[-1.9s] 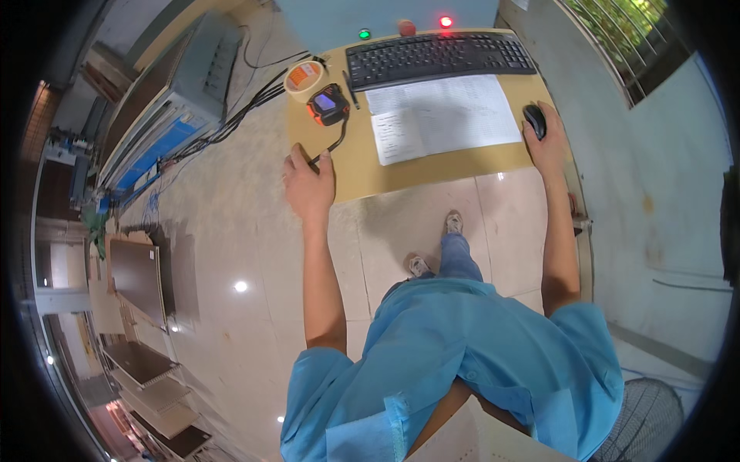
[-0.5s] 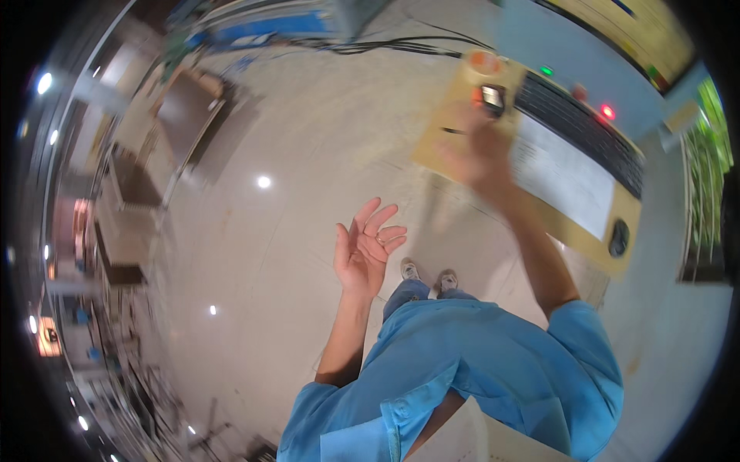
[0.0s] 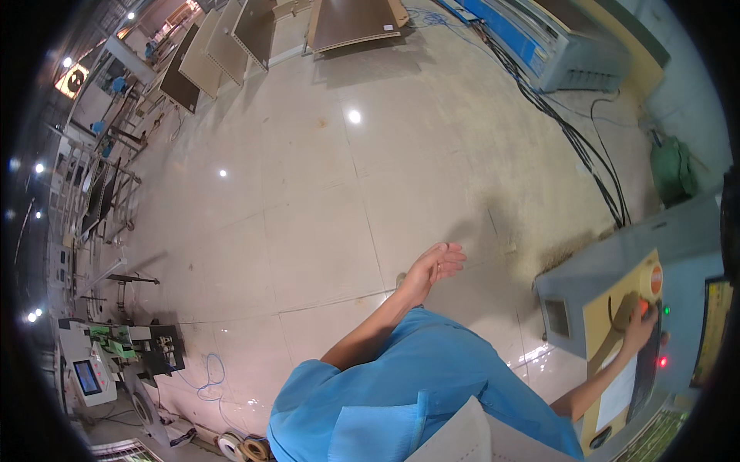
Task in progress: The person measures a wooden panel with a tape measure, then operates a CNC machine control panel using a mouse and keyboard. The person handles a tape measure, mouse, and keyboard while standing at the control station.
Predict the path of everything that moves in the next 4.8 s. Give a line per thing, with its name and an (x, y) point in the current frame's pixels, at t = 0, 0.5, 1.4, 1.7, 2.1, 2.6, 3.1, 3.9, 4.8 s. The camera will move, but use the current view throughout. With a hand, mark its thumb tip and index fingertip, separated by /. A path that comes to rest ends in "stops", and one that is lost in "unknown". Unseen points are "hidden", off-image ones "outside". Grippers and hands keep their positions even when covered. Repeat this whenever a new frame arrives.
orange and black tape measure: (643, 308) (471, 171) (315, 99) (287, 72) (258, 60) (252, 50) (273, 5) (330, 11) (307, 12)
left hand: (443, 244)/(459, 247) (456, 156)/(469, 167) (236, 114)/(241, 115) (281, 63)/(290, 70) (253, 56)/(262, 59) (262, 49)/(261, 53) (274, 10)/(274, 10) (330, 15)/(330, 15) (308, 17)/(308, 19)
right hand: (642, 301)/(657, 302) (470, 161)/(479, 155) (298, 103)/(304, 112) (284, 69)/(284, 74) (256, 55)/(256, 59) (293, 43)/(291, 45) (314, 65)/(313, 67) (286, 46)/(284, 49) (288, 35)/(286, 38)

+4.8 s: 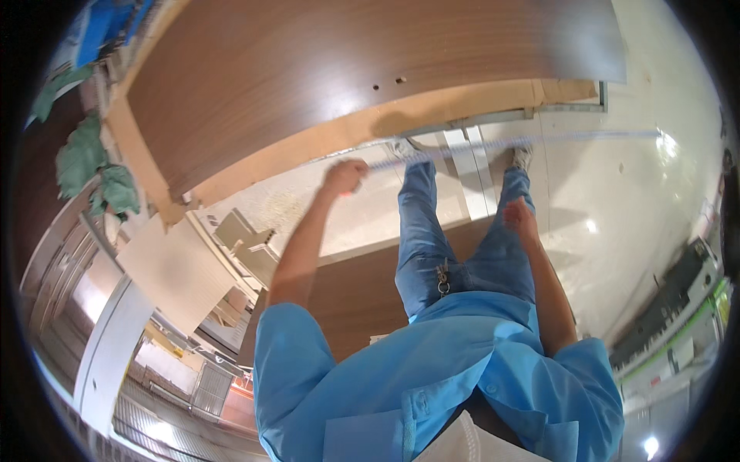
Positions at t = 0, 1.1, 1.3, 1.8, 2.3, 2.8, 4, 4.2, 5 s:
orange and black tape measure: (349, 182) (656, 179) (677, 170) (708, 141) hidden hidden hidden hidden hidden
left hand: (368, 169)/(365, 171) (658, 162)/(655, 166) (674, 148)/(675, 157) (697, 110)/(696, 118) unknown
right hand: (521, 194)/(507, 199) (666, 158)/(662, 159) (684, 157)/(676, 154) unknown

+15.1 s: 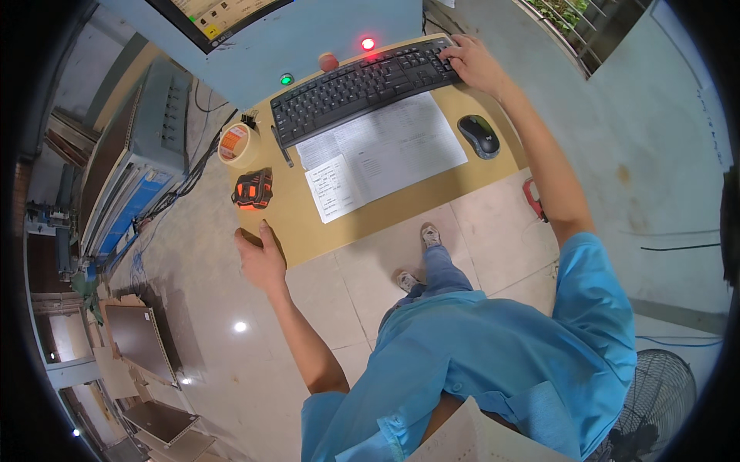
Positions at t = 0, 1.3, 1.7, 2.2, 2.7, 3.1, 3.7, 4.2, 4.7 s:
right hand: (455, 60)/(442, 54) (470, 131)/(477, 107) stops

